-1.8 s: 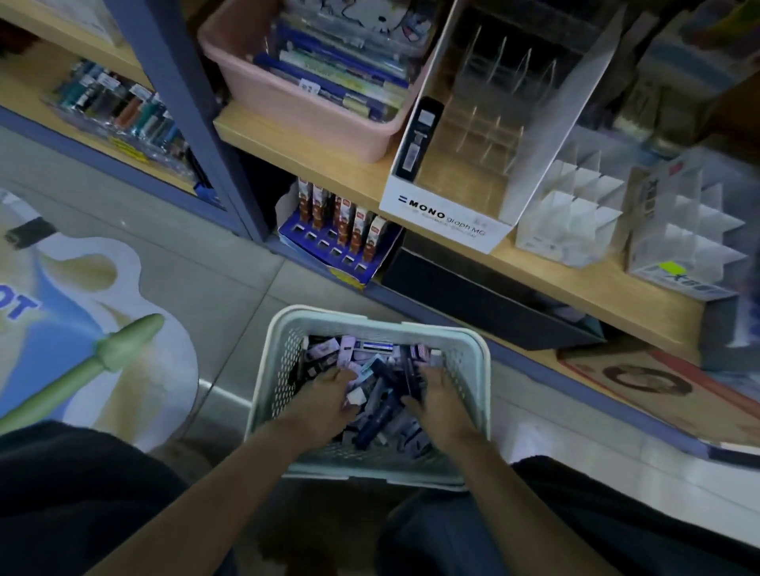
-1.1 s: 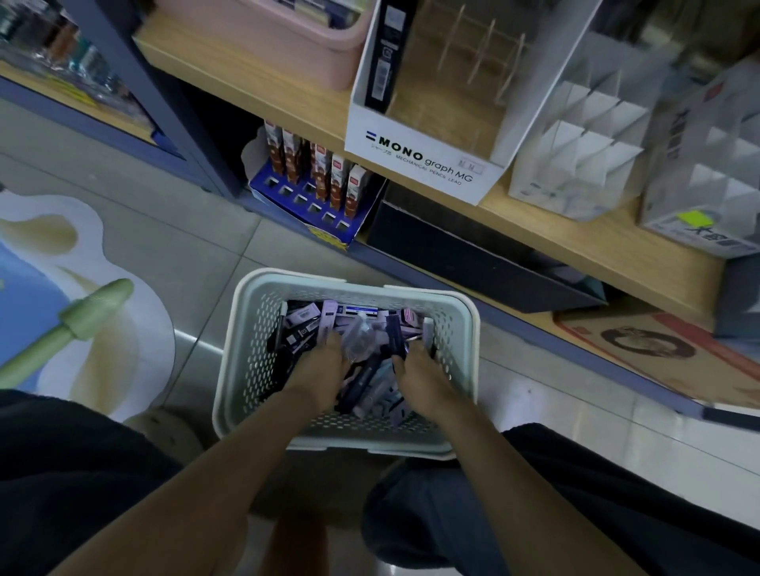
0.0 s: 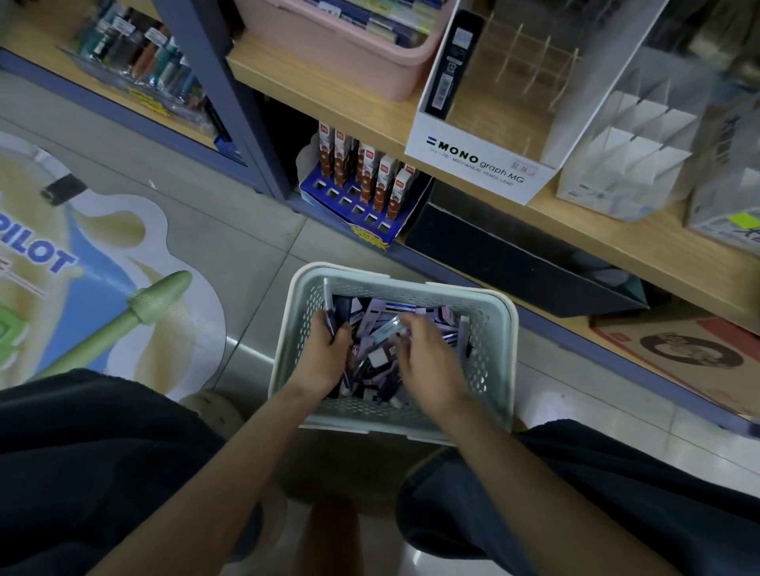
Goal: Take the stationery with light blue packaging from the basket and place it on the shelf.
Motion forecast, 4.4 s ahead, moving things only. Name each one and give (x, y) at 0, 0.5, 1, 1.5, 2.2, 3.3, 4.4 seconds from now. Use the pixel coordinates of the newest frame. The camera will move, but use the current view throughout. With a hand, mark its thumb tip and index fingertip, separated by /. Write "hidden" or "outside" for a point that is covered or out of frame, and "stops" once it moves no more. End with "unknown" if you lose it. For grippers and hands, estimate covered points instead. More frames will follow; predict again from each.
black lead case with white cap: hidden (377, 354) (390, 334) (436, 328) outside outside outside
light blue lead case: (385, 331) (389, 339) (371, 339) (413, 359) (703, 299) (700, 241) (639, 137)
flat navy lead case: hidden hidden hidden (390, 313) (705, 204) (696, 166) (591, 85)
clear lead tube with white cap: (329, 306) (323, 322) (325, 326) (375, 301) (699, 158) (683, 130) (569, 61)
left hand: (344, 320)/(344, 317) (341, 338)/(340, 340) (355, 338)/(344, 340) (416, 323)/(414, 337) (722, 229)/(700, 252) (739, 187)/(703, 179) (627, 116)/(639, 110)
right hand: (396, 334)/(399, 308) (392, 359)/(393, 322) (391, 341)/(400, 335) (418, 344)/(421, 332) outside outside (641, 177)/(624, 115)

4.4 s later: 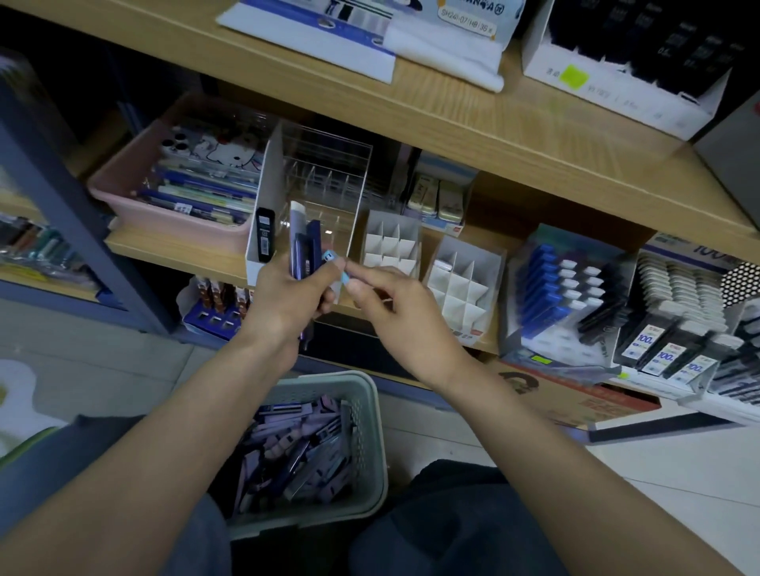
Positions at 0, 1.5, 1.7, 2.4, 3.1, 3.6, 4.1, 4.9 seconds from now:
light blue lead case: (337, 267) (362, 163) (359, 165) stops
flat navy lead case: (313, 246) (282, 213) (286, 215) (298, 226) (324, 142) (290, 143) (281, 141) (290, 138)
clear lead tube with white cap: (298, 238) (288, 208) (295, 210) (262, 214) (243, 208) (250, 201) (260, 209) (271, 210)
left hand: (337, 256)/(340, 254) (299, 217)/(300, 218) (302, 218)/(306, 222) (280, 228)/(278, 227) (238, 210)/(244, 213) (229, 200)/(239, 197) (240, 208)/(245, 201) (253, 208)/(254, 199)
right hand: (346, 285)/(338, 256) (365, 157)/(380, 142) (361, 154)/(379, 147) (326, 218)/(320, 214) (315, 142)/(318, 136) (322, 140)/(303, 118) (312, 139)/(303, 124) (286, 141)/(298, 120)

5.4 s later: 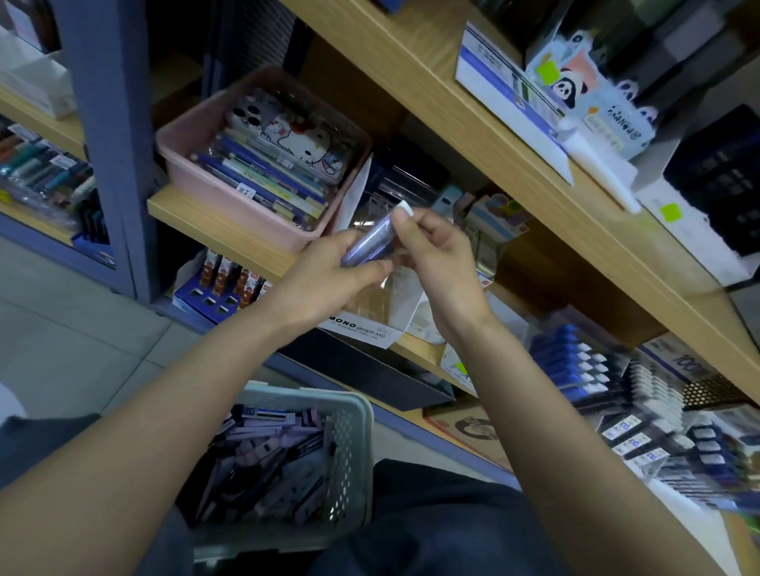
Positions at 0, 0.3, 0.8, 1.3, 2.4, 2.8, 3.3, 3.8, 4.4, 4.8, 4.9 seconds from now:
clear lead tube with white cap: (378, 234) (462, 277) (612, 395) (577, 394) (569, 392) stops
dark blue lead tube: hidden (386, 278) (479, 350) (497, 377) (503, 399) (481, 319) (426, 209) (514, 344) (624, 434) (610, 426) (604, 427)
left hand: (389, 259)/(392, 246) (401, 281)/(399, 279) (485, 350)/(503, 356) (502, 379)/(518, 383) (505, 409)/(520, 405) (443, 322)/(456, 332) (347, 243)/(363, 201) (358, 295)/(387, 269) (550, 448)/(586, 423) stops
right hand: (398, 212)/(383, 231) (492, 277)/(485, 274) (654, 399)/(654, 407) (610, 402)/(612, 400) (513, 393)/(503, 388) (503, 320)/(505, 315) (447, 197)/(440, 203) (537, 310)/(521, 319) (638, 423)/(644, 421) (615, 422)/(612, 416) (606, 426)/(604, 421)

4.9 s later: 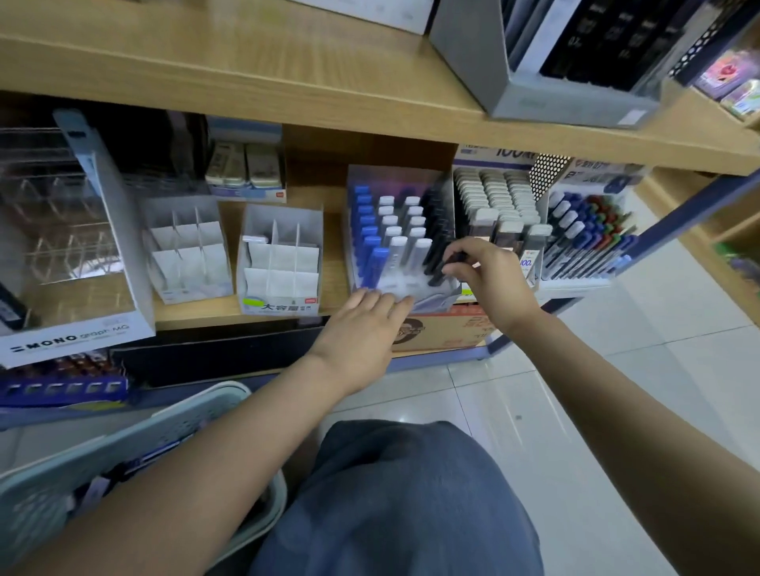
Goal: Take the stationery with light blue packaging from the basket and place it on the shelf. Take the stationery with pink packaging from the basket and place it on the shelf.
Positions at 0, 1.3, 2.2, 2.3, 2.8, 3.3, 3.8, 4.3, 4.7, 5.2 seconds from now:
clear lead tube with white cap: hidden hidden (240, 403) (281, 387) (316, 389) (302, 394) (290, 404) (274, 412) (211, 420) (165, 448)
dark blue lead tube: hidden (185, 509) (218, 440) (258, 426) (300, 425) (288, 429) (280, 438) (271, 439) (220, 457) (181, 503)
light blue lead case: hidden hidden hidden hidden hidden (233, 474) (233, 474) (220, 475) (200, 435) (150, 460)
light blue lead case: hidden hidden hidden hidden hidden hidden hidden (207, 456) (165, 424) (91, 443)
lilac pink lead case: hidden hidden hidden hidden hidden hidden hidden (194, 476) (166, 450) (98, 474)
pair of clear lead tubes: hidden hidden hidden hidden (242, 436) (186, 443) (184, 461) (182, 483) (154, 461) (77, 499)
left hand: (393, 329)/(419, 282) (198, 522)/(181, 493) (205, 476)/(203, 455) (224, 464)/(217, 450) (246, 445)/(239, 462) (203, 451)/(200, 439) (245, 480)/(223, 477) (215, 474)/(220, 469) (200, 440)/(211, 421) (145, 455)/(173, 449)
right hand: (448, 265)/(443, 261) (228, 505)/(200, 477) (222, 406)/(208, 427) (264, 388)/(252, 411) (300, 392)/(293, 406) (286, 396)/(280, 408) (274, 409)/(270, 423) (264, 414)/(258, 436) (193, 440)/(187, 427) (138, 487)/(138, 433)

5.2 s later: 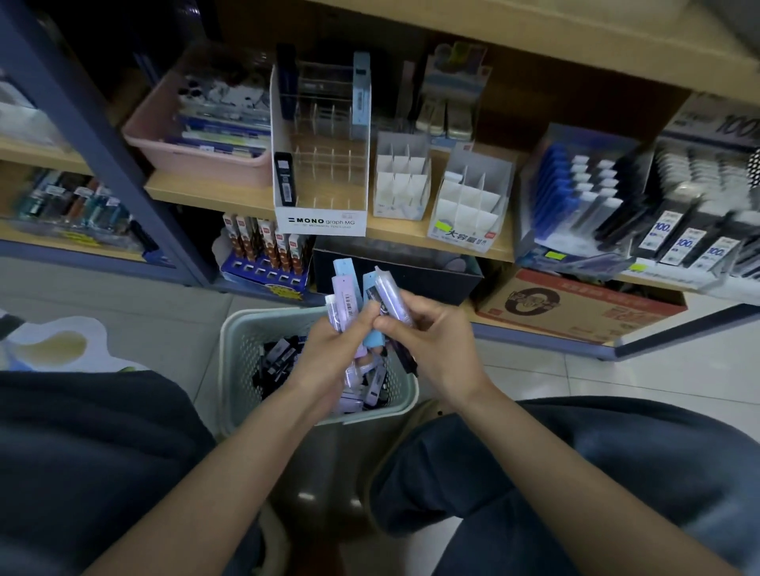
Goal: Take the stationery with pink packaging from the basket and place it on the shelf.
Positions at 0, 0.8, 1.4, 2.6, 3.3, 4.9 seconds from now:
clear lead tube with white cap: (393, 299) (561, 231) (607, 220) (605, 214) stops
dark blue lead tube: (397, 338) (469, 296) (504, 288) (514, 284) (665, 224) hidden
light blue lead case: (373, 309) (453, 252) (492, 247) (500, 244) (525, 260) (467, 213)
light blue lead case: (347, 283) (440, 227) (481, 222) (487, 217) (513, 235) (409, 205)
lilac pink lead case: (347, 304) (427, 246) (468, 241) (476, 237) (500, 252) (382, 216)
left hand: (377, 301)/(389, 306) (463, 252)/(467, 248) (500, 248)/(504, 244) (509, 241)/(511, 233) (530, 261)/(540, 260) (417, 218)/(420, 227)
right hand: (373, 318)/(374, 285) (556, 245)/(543, 224) (620, 218)/(607, 208) (537, 226)/(542, 223) (680, 220)/(681, 207) (478, 192)/(478, 189)

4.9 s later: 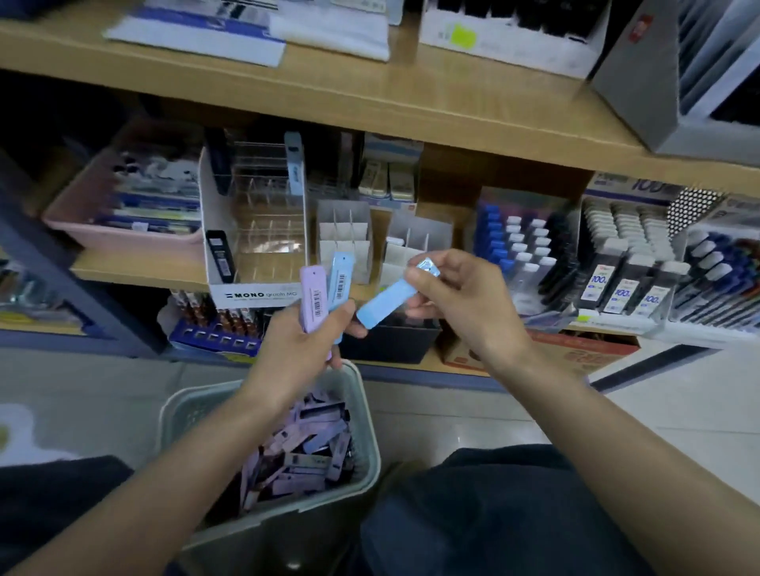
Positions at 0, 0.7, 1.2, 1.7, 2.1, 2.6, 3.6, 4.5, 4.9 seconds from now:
light blue lead case: (397, 293) (297, 162) (286, 174) (275, 179) (196, 169) stops
light blue lead case: (341, 285) (23, 225) outside (43, 218) (43, 218) (6, 231) (215, 165) (163, 163) (163, 163)
lilac pink lead case: (313, 298) (154, 240) (156, 230) (166, 237) (152, 242) (129, 222) (137, 225) (191, 244) (215, 248)
pair of clear lead tubes: hidden hidden hidden hidden (142, 257) (114, 233) (131, 238) (202, 244) (183, 249)
left hand: (349, 298)/(355, 305) (185, 242)/(185, 228) (188, 230)/(180, 224) (188, 236)/(198, 229) (185, 244)/(188, 245) (167, 232)/(154, 239) (169, 223)/(166, 230) (217, 257)/(216, 260) (220, 258)/(216, 264)
right hand: (408, 270)/(407, 267) (310, 161)/(322, 159) (295, 161)/(305, 148) (284, 155)/(307, 151) (207, 196)/(201, 219) (196, 250)/(183, 243) (293, 159)/(305, 155) (251, 181)/(252, 184) (229, 230)/(220, 235)

